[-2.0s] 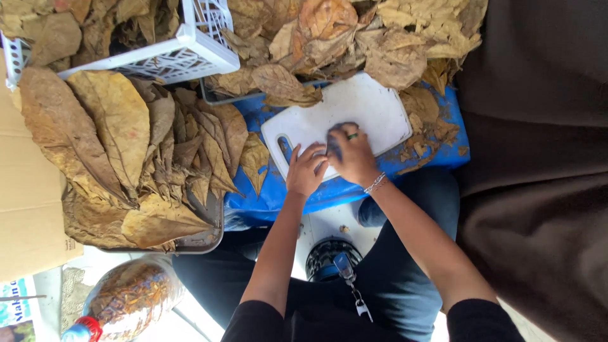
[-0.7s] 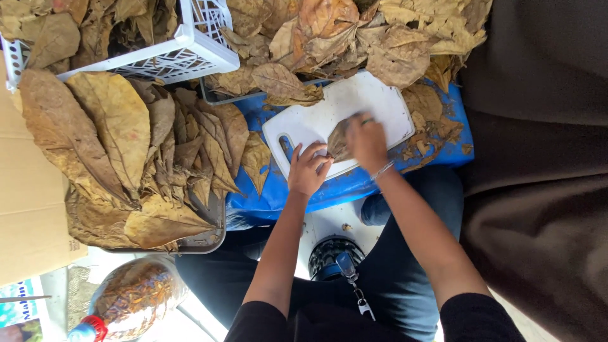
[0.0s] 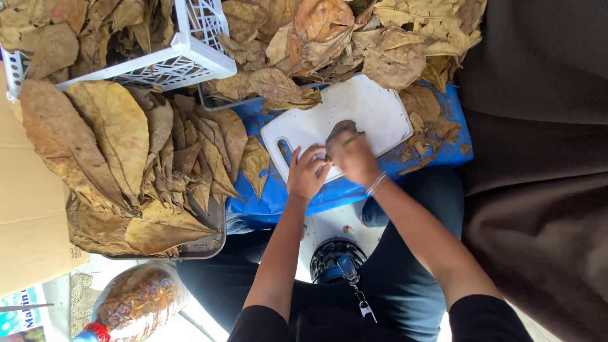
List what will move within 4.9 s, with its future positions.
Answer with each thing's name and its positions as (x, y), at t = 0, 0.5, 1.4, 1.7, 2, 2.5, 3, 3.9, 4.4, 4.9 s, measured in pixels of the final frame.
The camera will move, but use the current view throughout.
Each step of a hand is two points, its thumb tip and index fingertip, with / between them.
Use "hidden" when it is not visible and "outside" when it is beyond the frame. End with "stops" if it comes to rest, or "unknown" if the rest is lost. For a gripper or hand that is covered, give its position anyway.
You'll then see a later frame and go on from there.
blue-gray wiping cloth: (335, 145) (334, 145) (334, 142) (347, 118) (333, 142) (342, 124) (354, 117) (358, 129) (355, 117) (358, 126)
right hand: (333, 150)/(331, 145) (331, 152)/(331, 144) (332, 143)/(331, 139) (340, 120)/(344, 115) (330, 141)/(331, 136) (333, 127)/(337, 125) (344, 121)/(350, 120) (343, 135)/(350, 136) (342, 124)/(352, 124) (346, 133)/(355, 133)

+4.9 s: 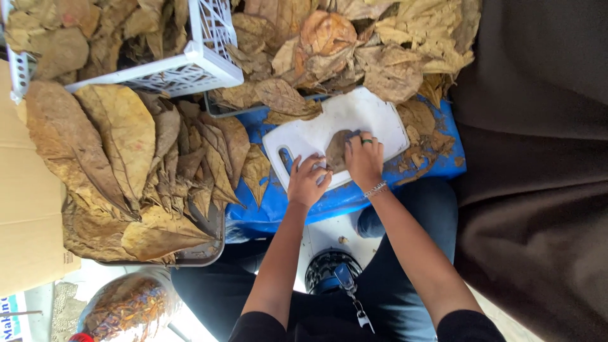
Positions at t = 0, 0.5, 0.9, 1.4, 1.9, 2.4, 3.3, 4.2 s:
blue-gray wiping cloth: (357, 138) (347, 137) (357, 135) (353, 116) (369, 185) (365, 176) stops
small brown dried leaf: (341, 150) (338, 149) (340, 150) (342, 149) (345, 149) (331, 147) (318, 158) (59, 127)
left hand: (330, 172)/(325, 173) (331, 171)/(325, 173) (332, 171)/(327, 173) (333, 169)/(327, 172) (336, 172)/(327, 171) (326, 172)/(324, 164) (298, 180)/(300, 178) (92, 165)/(78, 163)
right hand: (346, 144)/(354, 145) (338, 142)/(345, 143) (344, 139)/(353, 141) (344, 122)/(351, 120) (366, 178)/(365, 180) (365, 168)/(364, 178) (365, 166)/(365, 177) (359, 172)/(359, 171)

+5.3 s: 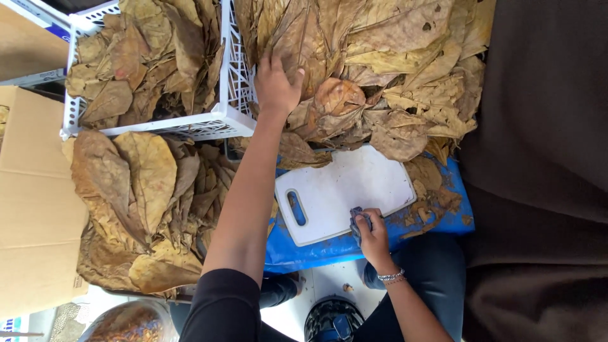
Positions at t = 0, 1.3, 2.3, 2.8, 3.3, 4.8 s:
blue-gray wiping cloth: (359, 220) (358, 219) (393, 217) (334, 224) (363, 195) (335, 212)
large oval brown dried leaf: (300, 43) (306, 45) (336, 229) (341, 210) stops
left hand: (299, 72)/(279, 52) (280, 49)/(276, 55) (320, 220)/(315, 219) (326, 209)/(324, 206) (333, 216)/(326, 197) (330, 214)/(324, 193)
right hand: (358, 218)/(357, 218) (358, 216)/(356, 216) (394, 213)/(392, 214) (328, 230)/(334, 227) (351, 198)/(358, 202) (330, 212)/(333, 207)

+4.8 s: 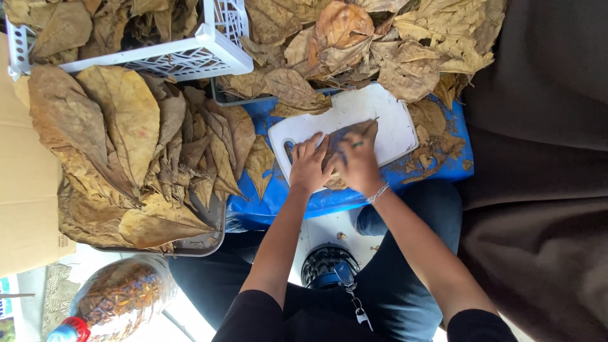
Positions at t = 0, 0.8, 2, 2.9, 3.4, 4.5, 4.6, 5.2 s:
blue-gray wiping cloth: (342, 154) (353, 127) (355, 128) (381, 127) (401, 135) (350, 198) (340, 191) (360, 181)
large oval brown dried leaf: (346, 152) (344, 155) (345, 155) (350, 154) (354, 150) (363, 138) (360, 131) (353, 133)
left hand: (335, 157)/(328, 135) (340, 163)/(328, 136) (339, 164)/(328, 136) (342, 163)/(332, 136) (323, 152)/(316, 131) (335, 156)/(322, 140) (337, 157)/(323, 140) (343, 163)/(333, 145)
right hand: (336, 154)/(340, 148) (351, 139)/(351, 130) (348, 138)/(348, 127) (376, 128)/(374, 113) (399, 139)/(399, 129) (354, 179)/(359, 188) (346, 172)/(352, 187) (388, 155)/(366, 169)

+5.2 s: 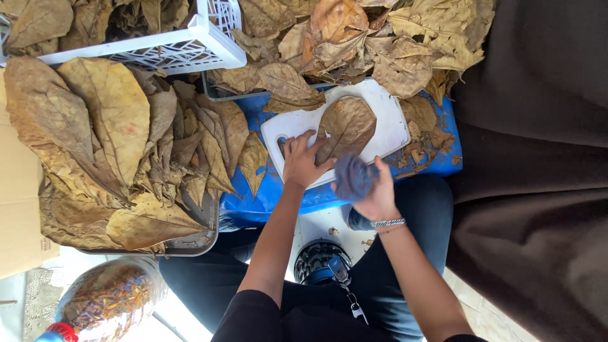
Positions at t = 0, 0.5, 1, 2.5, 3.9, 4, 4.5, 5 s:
blue-gray wiping cloth: (353, 178) (331, 146) (337, 146) (356, 122) (330, 117) (343, 101) (349, 105) (353, 95)
right hand: (381, 151)/(359, 165) (326, 160)/(322, 141) (337, 151)/(330, 133) (348, 135)/(346, 121) (327, 131)/(322, 118) (339, 113)/(337, 102) (342, 116)/(340, 106) (342, 108)/(344, 96)

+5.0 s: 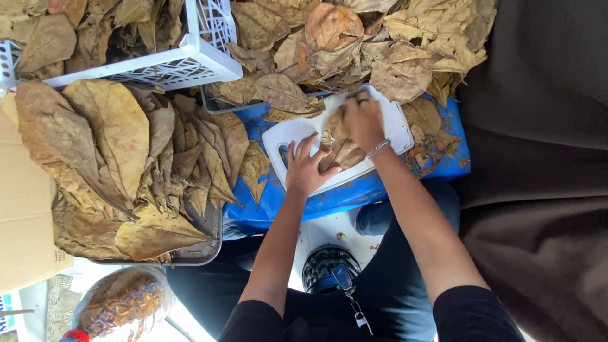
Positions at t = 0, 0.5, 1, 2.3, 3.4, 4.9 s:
blue-gray wiping cloth: (355, 99) (351, 97) (348, 102) (329, 128) (387, 148) (389, 160)
right hand: (346, 113)/(347, 101) (342, 111)/(342, 100) (338, 112)/(338, 101) (321, 140)/(319, 128) (384, 143)/(383, 142) (394, 152)/(392, 150)

